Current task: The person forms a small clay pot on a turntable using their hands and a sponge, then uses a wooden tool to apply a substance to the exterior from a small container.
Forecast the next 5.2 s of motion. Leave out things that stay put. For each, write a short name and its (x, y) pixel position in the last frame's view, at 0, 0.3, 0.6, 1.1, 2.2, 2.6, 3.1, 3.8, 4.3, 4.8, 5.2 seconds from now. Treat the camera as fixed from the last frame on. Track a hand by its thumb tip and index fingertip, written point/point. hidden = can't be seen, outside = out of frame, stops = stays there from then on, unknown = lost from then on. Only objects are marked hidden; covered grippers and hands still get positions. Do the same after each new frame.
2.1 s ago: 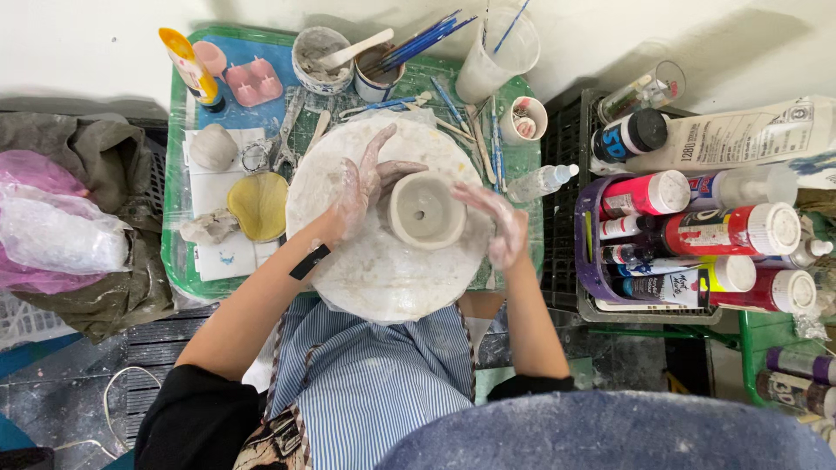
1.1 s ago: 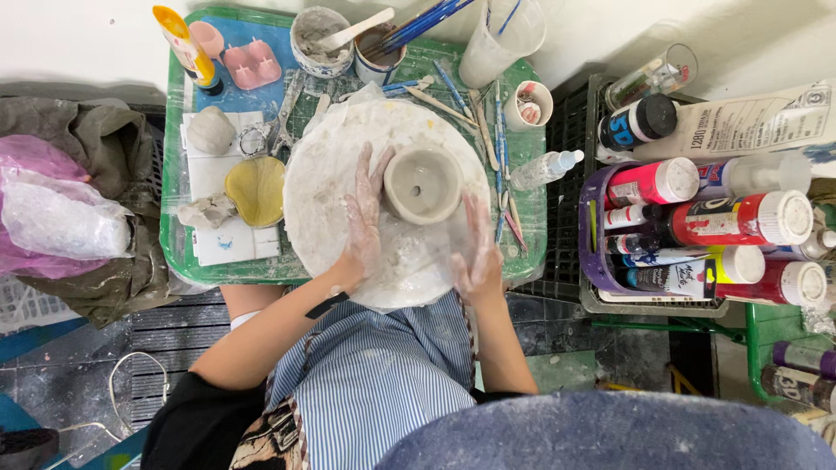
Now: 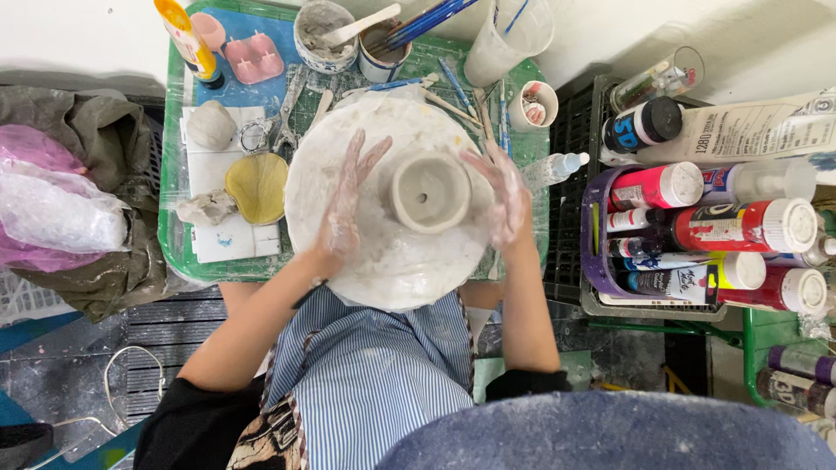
small grey clay pot: (430, 193) (432, 197) (426, 192) (428, 191) (423, 186) (406, 171) (392, 174) (387, 185) (383, 183) (377, 185) (374, 195)
left hand: (337, 206)/(357, 131) (333, 200)/(361, 126) (337, 208)/(364, 132) (339, 213)/(365, 139) (344, 222)/(360, 153) (356, 241)/(327, 160) (351, 253)/(295, 172) (387, 232)/(340, 157) (354, 212)/(332, 142) (329, 256)/(286, 182) (324, 229)/(301, 161)
right hand: (497, 205)/(495, 144) (486, 221)/(482, 162) (459, 268)/(484, 214) (480, 235)/(498, 181) (388, 288)/(447, 238) (426, 240)/(453, 189) (401, 248)/(431, 194) (414, 231)/(448, 172) (441, 237)/(452, 155) (454, 208)/(455, 177) (510, 86)/(519, 50)

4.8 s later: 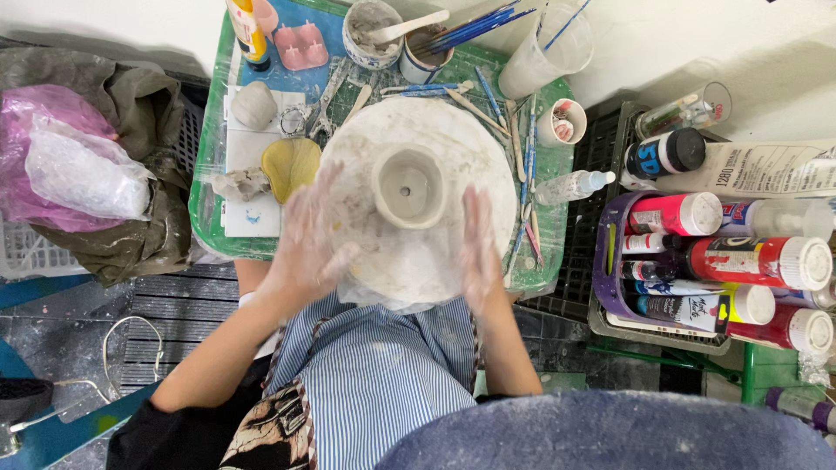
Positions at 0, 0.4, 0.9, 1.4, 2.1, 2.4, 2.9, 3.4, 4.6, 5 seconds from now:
white round turntable: (414, 200) (416, 205) (414, 207) (418, 206) (451, 199) (452, 200) (446, 194) stops
small grey clay pot: (409, 187) (404, 196) (406, 191) (406, 193) (446, 198) (450, 202) (457, 210) (481, 209) (473, 161) (473, 166)
left hand: (358, 249)/(325, 174) (353, 223)/(338, 156) (356, 198)/(351, 134) (354, 210)/(339, 145) (421, 250)/(371, 179) (413, 269)/(371, 191) (409, 258)/(404, 206) (430, 266)/(424, 215) (376, 188)/(382, 156) (380, 196)/(382, 157)
right hand: (479, 216)/(480, 187) (547, 106)/(557, 73) (551, 80)/(540, 67) (473, 252)/(472, 190) (494, 250)/(512, 193) (493, 255)/(515, 197) (517, 266)/(524, 205) (531, 269)/(540, 214) (531, 108)/(473, 95) (545, 182)/(521, 133)

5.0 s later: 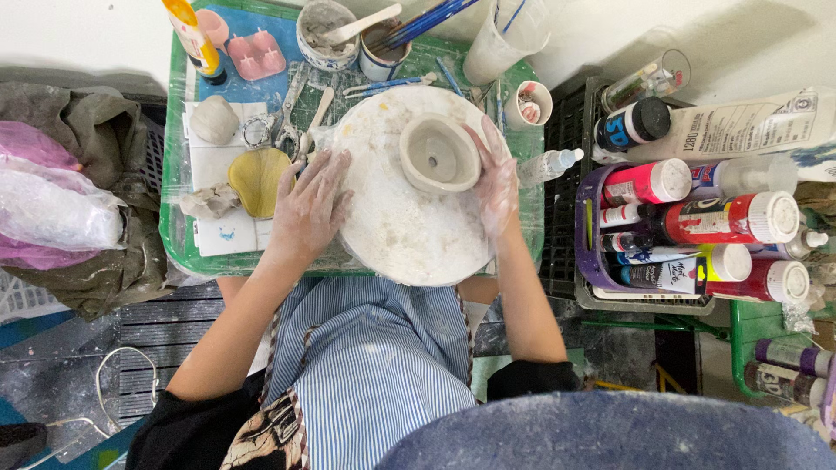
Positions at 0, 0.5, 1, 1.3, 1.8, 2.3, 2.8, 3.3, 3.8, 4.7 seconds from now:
small grey clay pot: (439, 155) (428, 156) (410, 176) (411, 189) (429, 207) (445, 203) (455, 188) (443, 157) (419, 166) (413, 164)
left hand: (348, 195)/(345, 155) (359, 226)/(349, 187) (360, 229)/(330, 176) (347, 216)/(335, 171) (356, 239)/(354, 194) (369, 250)/(368, 205) (380, 250)/(381, 209) (381, 263)/(385, 223) (381, 139)/(380, 94) (366, 145)/(375, 93)
right hand: (511, 164)/(485, 116) (451, 233)/(478, 173) (448, 231)/(467, 172) (455, 241)/(469, 181) (472, 254)/(486, 195) (485, 251)/(499, 194) (479, 237)/(503, 188) (463, 248)/(477, 191) (502, 167)/(485, 130) (405, 206)/(407, 165)

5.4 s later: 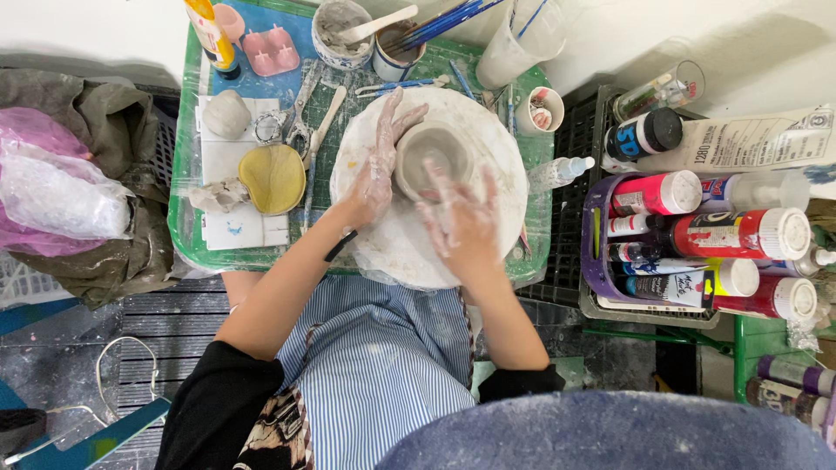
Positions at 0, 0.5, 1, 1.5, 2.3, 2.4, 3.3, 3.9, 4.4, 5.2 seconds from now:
small grey clay pot: (432, 162) (436, 167) (431, 162) (434, 175) (442, 196) (443, 196) (464, 196) (462, 158) (432, 185) (469, 182)
left hand: (381, 139)/(397, 90) (360, 175)/(368, 123) (372, 206)/(362, 145) (366, 288)/(362, 204) (365, 217)/(365, 176) (376, 215)/(379, 178) (390, 233)/(389, 183) (400, 242)/(396, 185) (373, 240)/(351, 185) (363, 231)/(366, 187)
right hand: (419, 201)/(432, 157) (506, 201)/(500, 146) (489, 206)/(495, 157) (511, 195)/(488, 147) (515, 216)/(495, 173) (512, 224)/(502, 181) (538, 223)/(524, 180) (541, 194)/(521, 156) (509, 210)/(495, 162) (556, 223)/(528, 175)

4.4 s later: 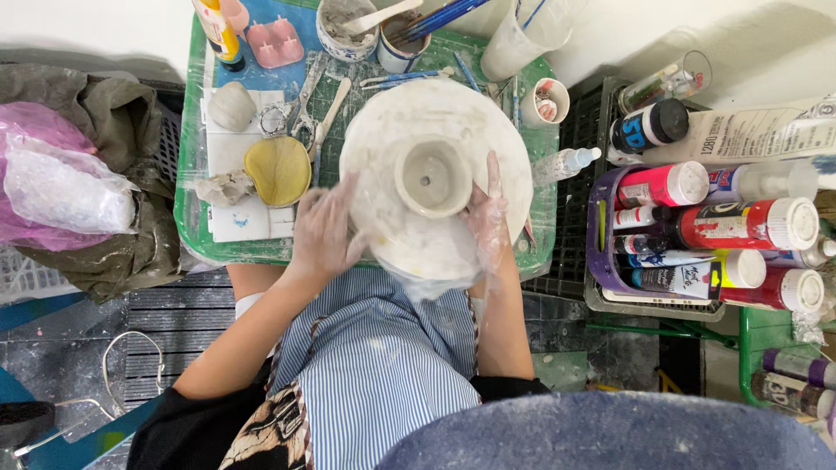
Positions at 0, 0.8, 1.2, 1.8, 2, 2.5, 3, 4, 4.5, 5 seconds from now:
small grey clay pot: (432, 178) (471, 174) (464, 144) (431, 175) (434, 185) (445, 197) (450, 202) (461, 195) stops
rough scrap of grey clay: (223, 188) (223, 188) (223, 188) (223, 188) (223, 188) (223, 188) (223, 188) (210, 207) (179, 197) (179, 198)
left hand: (374, 232)/(351, 177) (363, 223)/(366, 178) (361, 309)/(380, 240) (388, 219)/(374, 159) (414, 246)/(380, 171) (437, 245)/(412, 144) (452, 254)/(427, 149) (261, 207)/(227, 168) (190, 201)/(175, 175) (180, 204)/(169, 192)
right hand: (509, 201)/(495, 154) (558, 214)/(529, 166) (547, 197)/(524, 152) (518, 202)/(526, 179) (473, 212)/(499, 177) (490, 197)/(502, 161) (498, 210)/(505, 172) (486, 231)/(486, 223) (206, 198)/(198, 168) (212, 197)/(201, 184)

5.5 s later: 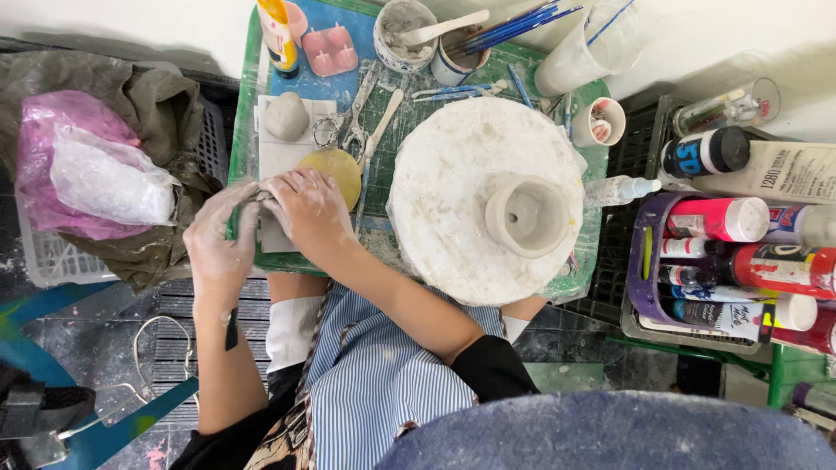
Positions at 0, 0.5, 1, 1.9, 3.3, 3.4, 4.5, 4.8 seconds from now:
left hand: (253, 204)/(249, 187) (255, 207)/(249, 192) (262, 207)/(229, 175) (467, 250)/(461, 189) (273, 209)/(248, 177) (272, 209)/(252, 180) (353, 208)/(360, 182) (418, 208)/(422, 172)
right hand: (267, 203)/(269, 183) (277, 204)/(266, 182) (349, 281)/(347, 243) (547, 255)/(584, 197) (566, 207)/(573, 181) (569, 207)/(578, 182) (577, 162)/(593, 138) (480, 46)/(505, 9)

